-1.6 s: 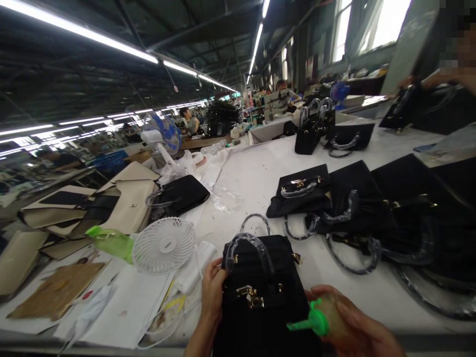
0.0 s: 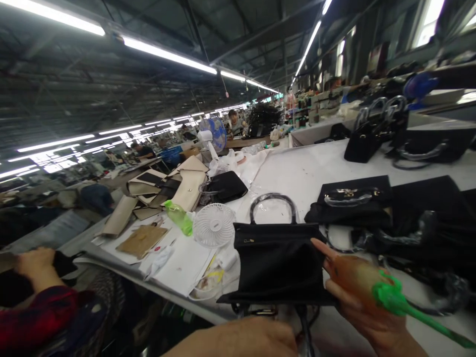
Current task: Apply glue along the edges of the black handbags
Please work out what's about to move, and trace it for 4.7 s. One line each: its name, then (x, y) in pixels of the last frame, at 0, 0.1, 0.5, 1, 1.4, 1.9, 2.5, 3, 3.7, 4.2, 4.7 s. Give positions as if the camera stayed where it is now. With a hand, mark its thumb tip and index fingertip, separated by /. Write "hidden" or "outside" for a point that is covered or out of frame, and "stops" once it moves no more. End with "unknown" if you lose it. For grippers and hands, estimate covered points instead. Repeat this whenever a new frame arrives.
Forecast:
black handbag with plastic-wrapped handles: (275, 273) (277, 271) (275, 275) (272, 266) (280, 269) (275, 262) (272, 258) (280, 259) (296, 271) (293, 264) (293, 305)
glue squeeze bottle with green nozzle: (358, 284) (366, 292) (362, 317) (341, 285) (353, 295) (360, 293) (372, 298) (406, 300) (379, 288) (453, 307) outside
right hand: (375, 268)/(320, 244) (388, 277)/(319, 244) (380, 298)/(309, 257) (359, 272)/(308, 249) (371, 281)/(311, 251) (369, 269)/(321, 251) (373, 276)/(336, 242) (404, 282)/(376, 266) (389, 264)/(338, 248) (468, 290)/(393, 263) outside

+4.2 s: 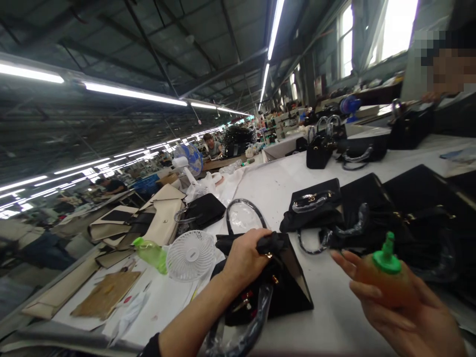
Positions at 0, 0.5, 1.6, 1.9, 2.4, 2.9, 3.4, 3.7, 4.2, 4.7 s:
black handbag with plastic-wrapped handles: (264, 278) (266, 321) (288, 340) (288, 342) (288, 344) (287, 344) (289, 345) (289, 345) (287, 347) (287, 349)
glue squeeze bottle with green nozzle: (388, 282) (437, 338) (398, 322) (392, 319) (391, 319) (388, 315) (387, 314) (381, 313) (392, 332) (395, 326)
left hand: (267, 252)/(274, 239) (292, 272)/(291, 275) (313, 289)/(307, 284) (314, 288)/(308, 285) stops
right hand: (391, 265)/(347, 254) (441, 328)/(418, 309) (386, 318)/(386, 300) (384, 324)/(380, 297) (383, 325)/(378, 300) (380, 317)/(376, 295) (380, 323)/(372, 296) (379, 323)/(372, 296) (382, 332)/(376, 310) (388, 334)/(383, 309)

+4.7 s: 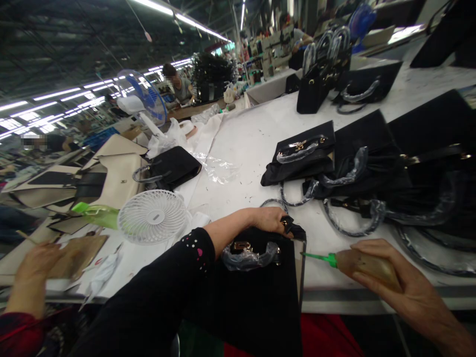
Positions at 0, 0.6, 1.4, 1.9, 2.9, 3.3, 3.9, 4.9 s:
black handbag with plastic-wrapped handles: (260, 292) (257, 291) (247, 276) (252, 232) (245, 242) stops
glue squeeze bottle with green nozzle: (366, 268) (367, 288) (367, 272) (360, 248) (336, 245) (337, 238) (330, 240) (331, 246)
left hand: (291, 239)/(285, 238) (290, 243)/(285, 238) (272, 222)/(270, 218) (269, 200)/(281, 187) (255, 197)/(264, 187) (258, 198)/(263, 187) (256, 199)/(261, 188) (255, 204)/(262, 191)
right hand: (358, 275)/(357, 254) (356, 291)/(352, 269) (358, 277)/(357, 253) (349, 252)/(355, 231) (329, 248)/(328, 229) (329, 243)/(331, 223) (323, 247)/(323, 229) (321, 247)/(323, 240)

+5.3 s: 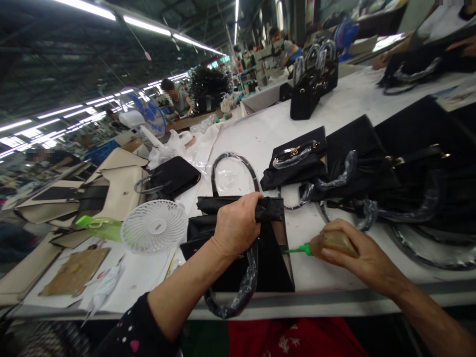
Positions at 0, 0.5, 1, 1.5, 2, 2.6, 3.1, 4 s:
black handbag with plastic-wrapped handles: (244, 250) (243, 250) (241, 251) (239, 253) (239, 256) (241, 268) (240, 274) (238, 289)
glue squeeze bottle with green nozzle: (332, 246) (329, 252) (332, 251) (339, 261) (338, 270) (342, 276) (343, 271) (351, 278)
left hand: (253, 212)/(260, 198) (253, 211)/(260, 198) (251, 216)/(260, 203) (245, 235)/(258, 217) (239, 246)/(246, 223) (239, 266)/(239, 241) (246, 270)/(238, 245) (252, 284)/(236, 259)
right hand: (321, 247)/(324, 237) (319, 253)/(317, 240) (324, 255)/(326, 244) (334, 267)/(331, 248) (331, 274)/(327, 255) (336, 279)/(332, 261) (333, 272)/(332, 256) (341, 283)/(339, 262)

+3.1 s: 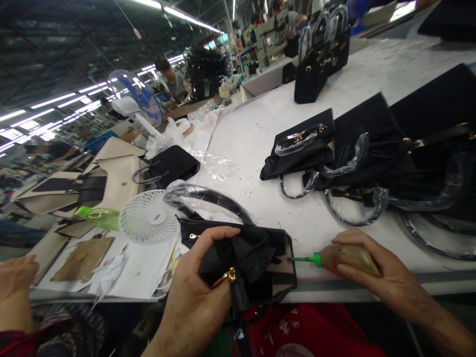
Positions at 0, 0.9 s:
black handbag with plastic-wrapped handles: (239, 266) (238, 282)
glue squeeze bottle with green nozzle: (347, 261) (355, 268)
left hand: (246, 262)/(237, 236) (253, 277)/(235, 251)
right hand: (337, 262)/(336, 245) (344, 273)/(343, 251)

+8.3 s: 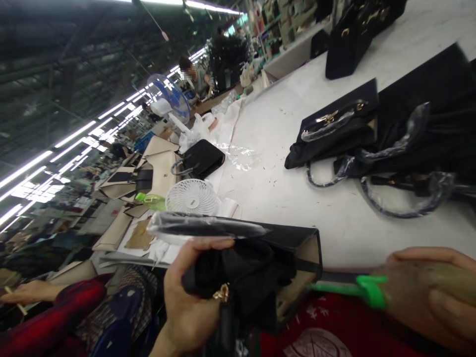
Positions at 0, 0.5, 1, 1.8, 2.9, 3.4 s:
black handbag with plastic-wrapped handles: (253, 273) (283, 271) (285, 240) (283, 223) (260, 243) (255, 228)
glue squeeze bottle with green nozzle: hidden hidden (463, 170) (312, 189) (228, 189) (338, 167)
left hand: (239, 268)/(225, 249) (225, 217)/(227, 189) (255, 267)/(230, 284) (243, 221)/(245, 226) (272, 216)/(259, 188) (241, 208)/(246, 195)

